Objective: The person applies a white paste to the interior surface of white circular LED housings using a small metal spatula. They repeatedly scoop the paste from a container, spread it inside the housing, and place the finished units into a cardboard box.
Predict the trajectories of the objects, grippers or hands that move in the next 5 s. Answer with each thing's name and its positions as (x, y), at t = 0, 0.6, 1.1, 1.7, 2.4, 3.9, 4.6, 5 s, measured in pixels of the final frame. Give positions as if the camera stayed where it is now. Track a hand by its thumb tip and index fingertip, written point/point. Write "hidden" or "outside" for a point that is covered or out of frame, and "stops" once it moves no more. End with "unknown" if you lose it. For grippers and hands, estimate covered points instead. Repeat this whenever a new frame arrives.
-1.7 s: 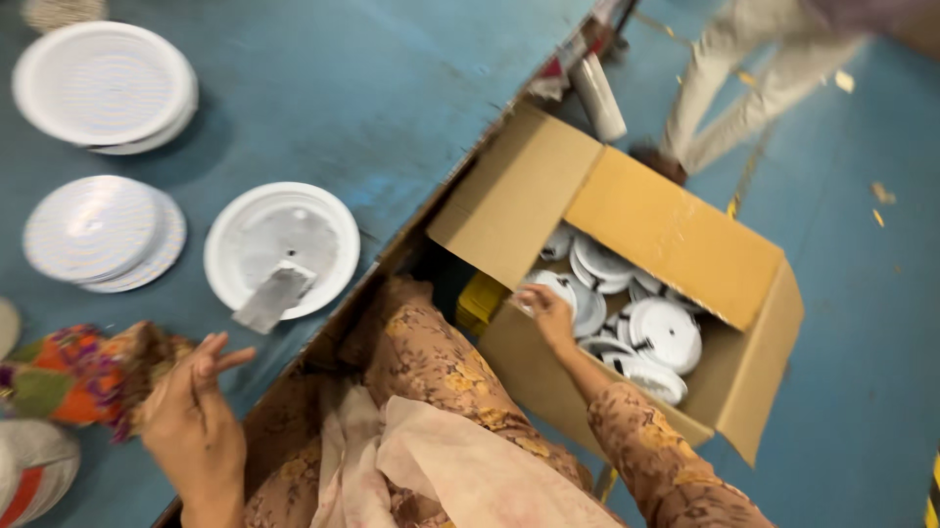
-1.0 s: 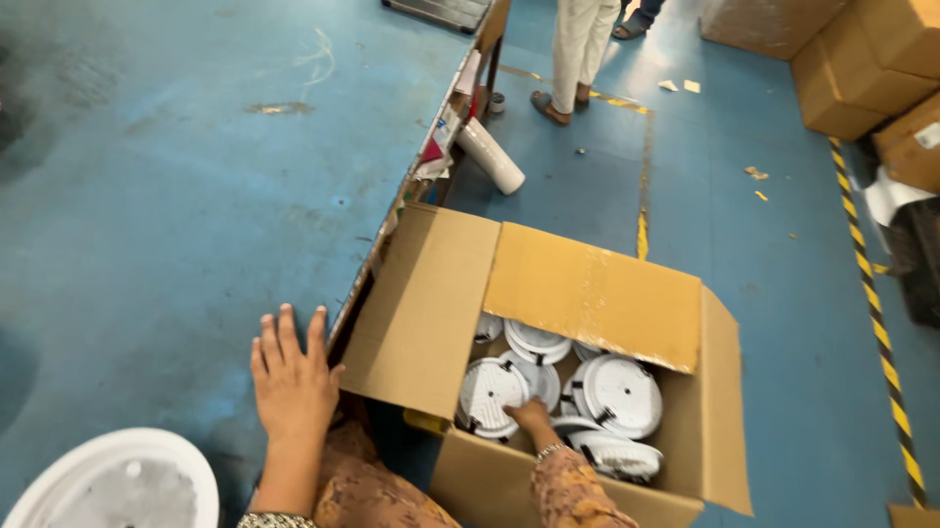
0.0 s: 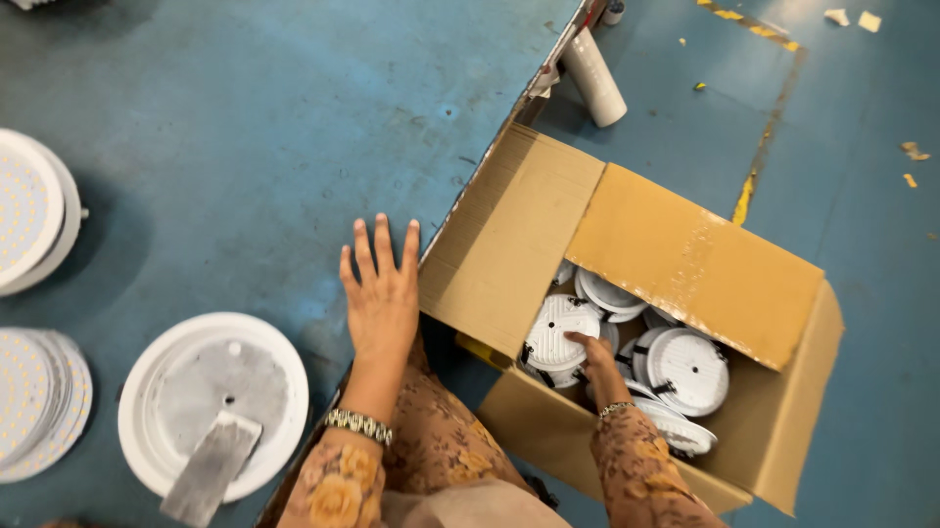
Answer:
white round LED housing: (560, 345) (337, 474) outside outside outside outside outside outside
white round LED housing: (561, 330) (374, 483) outside outside outside outside outside outside
left hand: (401, 272)/(411, 223) outside/(300, 465) outside outside outside outside outside outside
right hand: (565, 332)/(576, 330) (421, 497)/(393, 506) outside (338, 484)/(321, 456) (380, 438)/(326, 433) outside/(347, 499) outside outside/(333, 526)

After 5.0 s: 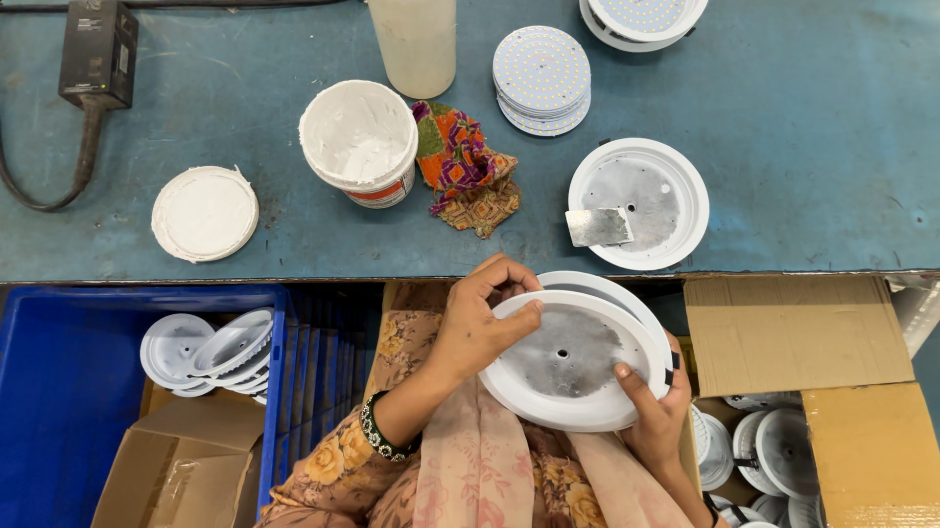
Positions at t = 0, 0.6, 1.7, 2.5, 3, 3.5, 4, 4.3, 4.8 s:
white round LED housing: (567, 358) (566, 359) (540, 291) (455, 298) (455, 277) (620, 159) (741, 114) (751, 114) (751, 114)
white round LED housing: (590, 346) (588, 348) (610, 329) (638, 315) (646, 307) (738, 326) (717, 355) (682, 317) (637, 312)
left hand: (539, 308)/(534, 295) (541, 309)/(532, 297) (482, 274)/(480, 245) (425, 274)/(438, 243) (413, 265)/(413, 233) (566, 130)/(561, 104) (741, 111)/(731, 65) (759, 410)/(806, 305) (724, 406)/(757, 295)
right hand: (621, 370)/(635, 332) (620, 370)/(633, 329) (721, 349)/(657, 305) (779, 352)/(697, 296) (759, 334)/(713, 295) (837, 371)/(805, 320) (834, 409)/(791, 362) (821, 372)/(761, 308) (760, 363)/(696, 308)

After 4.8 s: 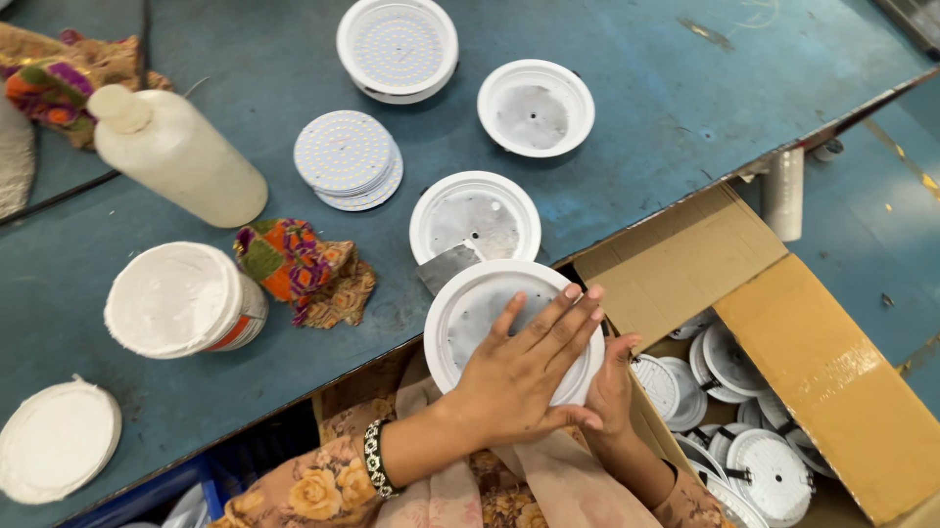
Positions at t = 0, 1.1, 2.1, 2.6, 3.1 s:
white round LED housing: (511, 340) (327, 456) (249, 517) outside outside
multicolored patterned cloth: (304, 271) (304, 271) (304, 271) (313, 229) (211, 137)
left hand: (599, 403)/(583, 294) outside/(249, 492) outside outside outside
right hand: (632, 339)/(573, 306) (373, 365)/(347, 362) (371, 357)/(358, 335) (328, 175)/(338, 169) (157, 95)/(155, 65)

